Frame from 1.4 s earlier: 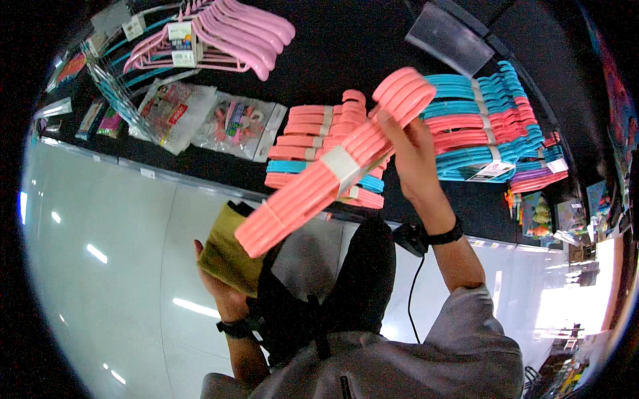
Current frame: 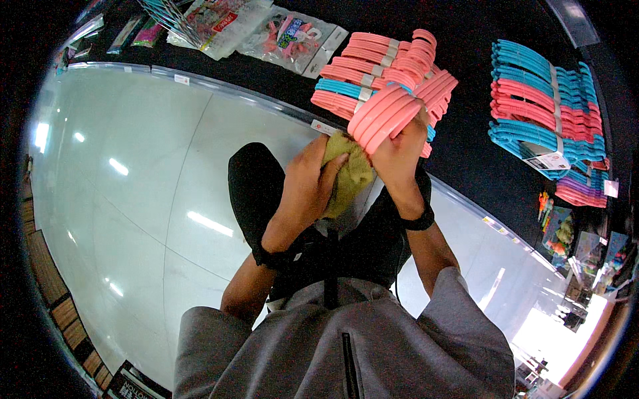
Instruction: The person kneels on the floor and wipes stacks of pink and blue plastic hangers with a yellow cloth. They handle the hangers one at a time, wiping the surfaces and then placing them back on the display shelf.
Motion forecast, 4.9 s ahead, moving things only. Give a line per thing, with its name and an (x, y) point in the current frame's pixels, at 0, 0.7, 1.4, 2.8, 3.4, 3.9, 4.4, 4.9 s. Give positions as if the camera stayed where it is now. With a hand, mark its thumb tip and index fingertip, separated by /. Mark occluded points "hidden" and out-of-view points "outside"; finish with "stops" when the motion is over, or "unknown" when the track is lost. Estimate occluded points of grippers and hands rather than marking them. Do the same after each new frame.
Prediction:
bundle of coral-pink plastic hangers with paper label: (391, 122) (366, 123) (390, 118) (401, 123) (393, 118) (392, 125) (375, 131) (358, 117)
yellow cloth with black trim: (347, 172) (345, 175) (361, 173) (229, 218) (290, 189) (310, 209) (323, 207) (335, 207)
left hand: (342, 157)/(332, 139) (336, 154)/(332, 138) (359, 172)/(341, 161) (224, 221)/(231, 203) (279, 181)/(287, 164) (293, 188)/(316, 179) (310, 176)/(338, 174) (308, 179)/(331, 172)
right hand: (372, 120)/(381, 111) (357, 120)/(357, 117) (384, 114)/(381, 106) (457, 70)/(442, 62) (452, 78)/(441, 72) (444, 80)/(435, 87) (427, 118)/(415, 87) (366, 124)/(377, 105)

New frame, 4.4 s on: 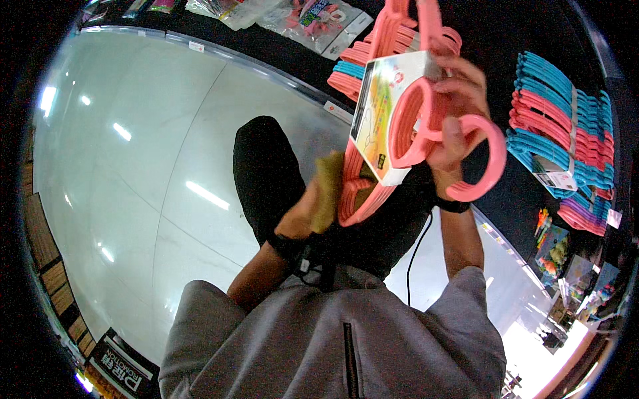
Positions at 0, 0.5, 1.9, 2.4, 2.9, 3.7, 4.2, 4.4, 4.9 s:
bundle of coral-pink plastic hangers with paper label: (399, 118) (379, 102) (365, 166) (379, 174) (394, 185) (396, 180) (403, 184) stops
yellow cloth with black trim: (329, 190) (342, 192) (294, 112) (276, 131) (356, 164) (364, 166) (368, 171) (367, 171) (371, 177)
left hand: (320, 156)/(348, 158) (318, 159)/(341, 156) (273, 74)/(308, 73) (289, 107)/(299, 99) (357, 155)/(358, 131) (370, 148)/(360, 145) (377, 175)/(376, 145) (369, 182)/(371, 149) (372, 174)/(368, 152)
right hand: (456, 114)/(446, 81) (386, 111)/(399, 94) (382, 195)/(388, 173) (400, 195)/(415, 179) (409, 184)/(412, 173) (411, 184)/(412, 172) (416, 188)/(419, 174) stops

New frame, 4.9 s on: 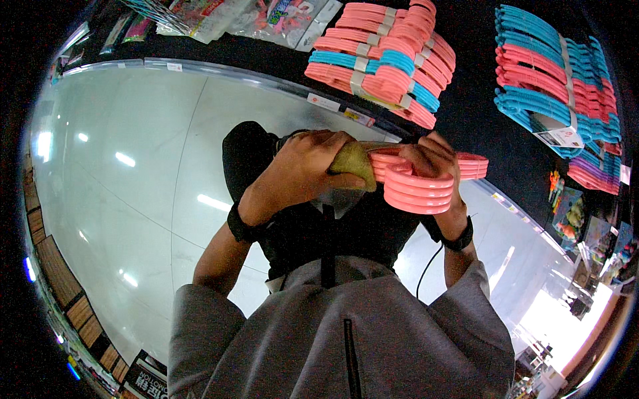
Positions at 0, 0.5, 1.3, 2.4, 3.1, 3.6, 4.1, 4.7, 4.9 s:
bundle of coral-pink plastic hangers with paper label: (392, 169) (389, 168) (388, 159) (386, 178) (356, 94) (363, 87) (361, 63) (407, 29) (407, 35)
yellow cloth with black trim: (352, 164) (317, 145) (361, 151) (376, 166) (311, 138) (312, 147) (294, 152) (296, 165) (301, 163)
left hand: (353, 160)/(345, 138) (305, 121)/(333, 125) (339, 119)/(353, 112) (381, 133)/(376, 142) (288, 107)/(297, 101) (281, 114)/(299, 101) (262, 115)/(278, 111) (264, 134)/(286, 131) (266, 142)/(291, 130)
right hand: (404, 169)/(404, 156) (399, 173)/(401, 157) (378, 168)/(388, 154) (376, 183)/(388, 165) (349, 190)/(379, 152) (406, 148)/(415, 140) (434, 74)/(437, 88) (419, 67)/(434, 62) (416, 75)/(429, 70)

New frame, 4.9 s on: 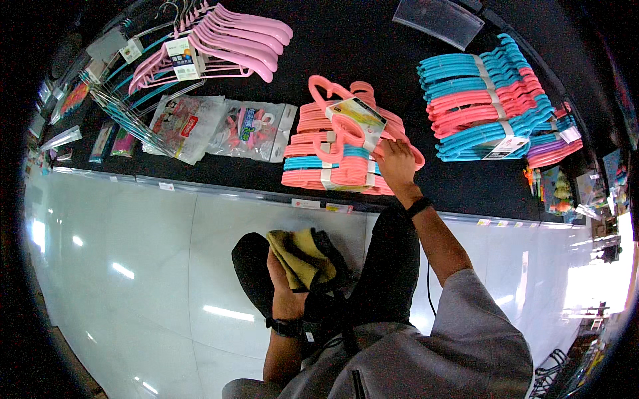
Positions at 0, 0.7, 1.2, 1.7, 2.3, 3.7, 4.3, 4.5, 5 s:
yellow cloth with black trim: (304, 259) (367, 165) (403, 17) (404, 12) outside hidden hidden hidden (403, 17)
left hand: (272, 249)/(288, 235) (335, 147)/(342, 140) (392, 27)/(395, 3) (396, 23)/outside outside (374, 2)/outside (377, 19)/(377, 1) (391, 15)/outside (404, 18)/outside
right hand: (373, 156)/(382, 148) (387, 150)/(391, 133) (434, 30)/(426, 17) (425, 31)/(425, 14) outside unknown

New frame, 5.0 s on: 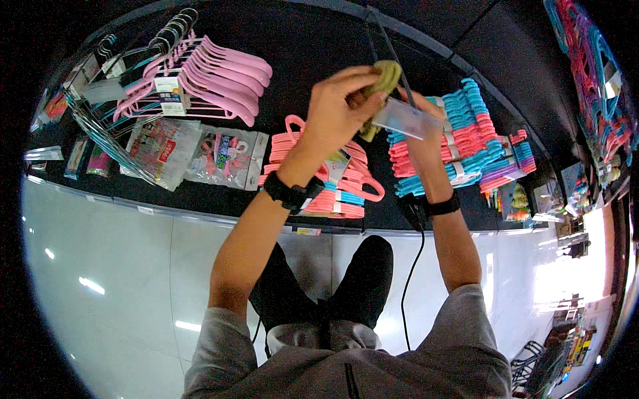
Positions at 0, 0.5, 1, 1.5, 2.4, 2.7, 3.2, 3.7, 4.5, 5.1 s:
yellow cloth with black trim: (379, 92) (376, 83) (350, 77) (372, 27) (372, 55) (394, 80) (458, 133) (402, 130) (399, 199) (323, 224)
left hand: (380, 97)/(374, 75) (371, 84)/(370, 67) (332, 69)/(331, 58) (365, 4)/outside (362, 43)/(367, 41) (387, 79)/(385, 66) (379, 112)/(380, 104) (351, 124)/(369, 110) (326, 162)/(338, 151) (293, 204)/(310, 200)
right hand: (393, 111)/(394, 91) (389, 94)/(388, 75) (388, 66)/(387, 59) (378, 15)/(369, 10) (376, 42)/(381, 36) (388, 75)/(390, 63) (485, 145)/(479, 125) (396, 161)/(402, 120) (424, 206)/(420, 183) (331, 214)/(328, 202)

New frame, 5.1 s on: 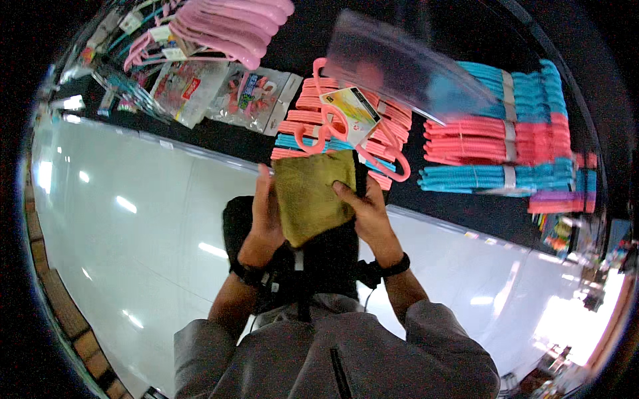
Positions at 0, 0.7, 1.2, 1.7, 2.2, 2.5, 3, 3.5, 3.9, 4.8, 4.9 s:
bundle of coral-pink plastic hangers with paper label: (348, 116) (349, 110) (327, 96) (328, 128) (376, 141) (380, 123) (391, 31) (395, 7) (395, 9) (383, 11) (383, 11)
yellow cloth with black trim: (316, 196) (264, 162) (251, 161) (254, 155) (257, 158) (261, 158) (262, 156) (267, 157) (266, 157) stops
left hand: (274, 168)/(306, 164) (256, 149)/(259, 141) (248, 144)/(249, 138) (247, 144)/(248, 134) (251, 141)/(251, 132) (256, 144)/(257, 133) (260, 143)/(260, 131) (265, 143)/(261, 132) (261, 145)/(262, 133) stops
right hand: (332, 185)/(334, 169) (377, 157)/(381, 135) (374, 140)/(392, 121) (383, 173)/(405, 138) (439, 192)/(461, 147) (444, 161)/(461, 128) (442, 64)/(445, 52) (434, 23)/(439, 17) (433, 23)/(440, 20) (348, 173)/(359, 156) (349, 173)/(360, 158)

